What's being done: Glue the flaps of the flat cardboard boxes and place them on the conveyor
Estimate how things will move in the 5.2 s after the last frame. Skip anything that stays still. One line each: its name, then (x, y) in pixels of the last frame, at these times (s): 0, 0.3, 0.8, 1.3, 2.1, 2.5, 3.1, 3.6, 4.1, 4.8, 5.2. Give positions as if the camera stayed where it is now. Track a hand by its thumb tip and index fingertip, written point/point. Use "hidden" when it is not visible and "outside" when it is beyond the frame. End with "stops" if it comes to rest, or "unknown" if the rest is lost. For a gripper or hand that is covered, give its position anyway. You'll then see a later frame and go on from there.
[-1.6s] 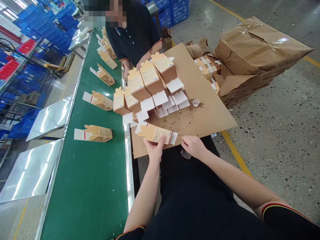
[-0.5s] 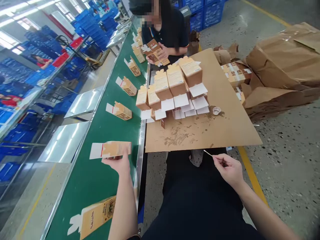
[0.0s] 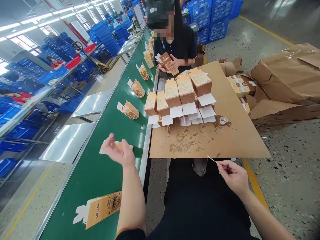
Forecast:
thin glue stick: (213, 159) (211, 161) (217, 162) (198, 152) (211, 163) (211, 165) (209, 159) (216, 160) (228, 163) (194, 160) (210, 166)
tan printed carton: (151, 104) (151, 103) (161, 137) (177, 138) (187, 143) (159, 158) (112, 182) (138, 145) stops
tan printed carton: (162, 103) (162, 103) (162, 103) (162, 103) (162, 103) (162, 103) (162, 103) (162, 103) (142, 113) (181, 140) (188, 146)
left hand: (124, 138)/(111, 137) (152, 103)/(149, 106) (171, 147)/(163, 135) (189, 147)/(177, 138) (192, 152)/(181, 141) unknown
right hand: (216, 162)/(216, 168) (216, 164)/(215, 168) (223, 166)/(220, 169) (201, 155)/(202, 162) (215, 167)/(213, 173) (216, 168)/(215, 173) (214, 162)/(215, 166) (221, 164)/(220, 168) (234, 169)/(232, 173) (198, 164)/(200, 172) (214, 170)/(214, 177)

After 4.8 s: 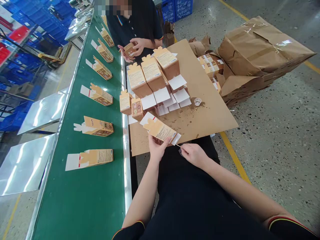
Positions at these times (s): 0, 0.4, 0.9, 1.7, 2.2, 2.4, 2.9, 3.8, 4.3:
thin glue stick: (178, 145) (193, 147) (193, 147) (201, 130) (206, 105) (202, 100) (185, 127) (178, 150) (184, 152)
tan printed carton: (160, 130) (168, 135) (120, 160) (62, 173) stops
tan printed carton: hidden hidden hidden (120, 99) (115, 105) (113, 107) (146, 136) (157, 138) (152, 142)
left hand: (170, 138)/(158, 130) (176, 142)/(162, 136) (142, 152)/(128, 150) (98, 116)/(96, 117) unknown
right hand: (183, 148)/(185, 155) (197, 150)/(198, 155) (196, 149)/(198, 155) (204, 133)/(206, 137) (209, 108)/(210, 112) (201, 99)/(205, 104) (190, 129)/(190, 131) (183, 153)/(184, 158) (188, 155)/(189, 160)

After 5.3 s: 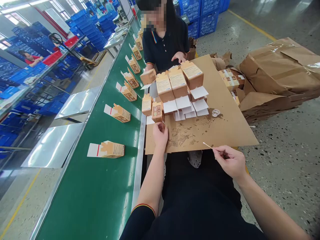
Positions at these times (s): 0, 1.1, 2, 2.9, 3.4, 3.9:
thin glue stick: (208, 146) (219, 112) (179, 150) (198, 156) (199, 152) (204, 150)
tan printed carton: (157, 111) (163, 134) (169, 135) (146, 145) (94, 155) (94, 155)
left hand: (167, 127)/(161, 125) (162, 136)/(161, 135) (171, 139)/(158, 131) (152, 146)/(136, 142) (100, 165)/(74, 174) (140, 98)/(136, 97)
right hand: (212, 149)/(213, 154) (220, 113)/(222, 116) (185, 153)/(186, 158) (203, 159)/(203, 165) (201, 154)/(202, 159) (208, 153)/(208, 158)

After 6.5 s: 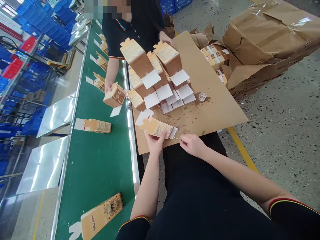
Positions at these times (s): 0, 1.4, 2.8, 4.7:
thin glue stick: (177, 139) (195, 139) (172, 134) (201, 117)
tan printed carton: (158, 128) (99, 147) (85, 84) (85, 84)
tan printed carton: hidden (132, 101) (145, 129) (91, 143)
left hand: (166, 131)/(152, 125) (121, 142)/(94, 154) (157, 132)/(145, 126) unknown
right hand: (181, 140)/(184, 145) (199, 141)/(201, 145) (174, 135)/(176, 140) (204, 119)/(206, 123)

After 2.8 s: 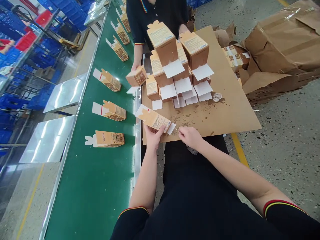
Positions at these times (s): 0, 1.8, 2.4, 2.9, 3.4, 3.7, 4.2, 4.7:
thin glue stick: (177, 131) (212, 118) (221, 98) (179, 133) (186, 142) (188, 144) (195, 138) (195, 136)
tan printed carton: (155, 120) (110, 121) stops
tan printed carton: hidden hidden (144, 117) (159, 120) (171, 123) (169, 124) (103, 94) (103, 94)
right hand: (179, 132)/(181, 137) (215, 120)/(215, 124) (221, 99)/(224, 102) (182, 137)/(184, 142) (192, 146)/(193, 152) (194, 147)/(195, 153) (199, 141)/(200, 146) (199, 139)/(200, 145)

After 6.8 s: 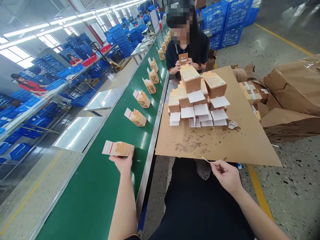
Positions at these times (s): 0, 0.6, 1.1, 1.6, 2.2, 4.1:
thin glue stick: (206, 160) (214, 156) (220, 158) (191, 149) (199, 160) (235, 126)
tan printed carton: (121, 149) (126, 139) stops
tan printed carton: hidden (164, 101) (162, 101) (172, 135) (178, 140) (128, 132)
tan printed carton: hidden hidden hidden (164, 106) (164, 106) (152, 106)
left hand: (134, 148)/(118, 153) (151, 107)/(150, 106) (165, 106)/(164, 107) (177, 139)/(170, 133) (185, 149)/(173, 139) (156, 112)/(155, 110)
right hand: (210, 163)/(210, 169) (218, 159)/(219, 165) (225, 163)/(223, 168) (193, 153)/(195, 158) (204, 164)/(205, 172) (236, 129)/(237, 133)

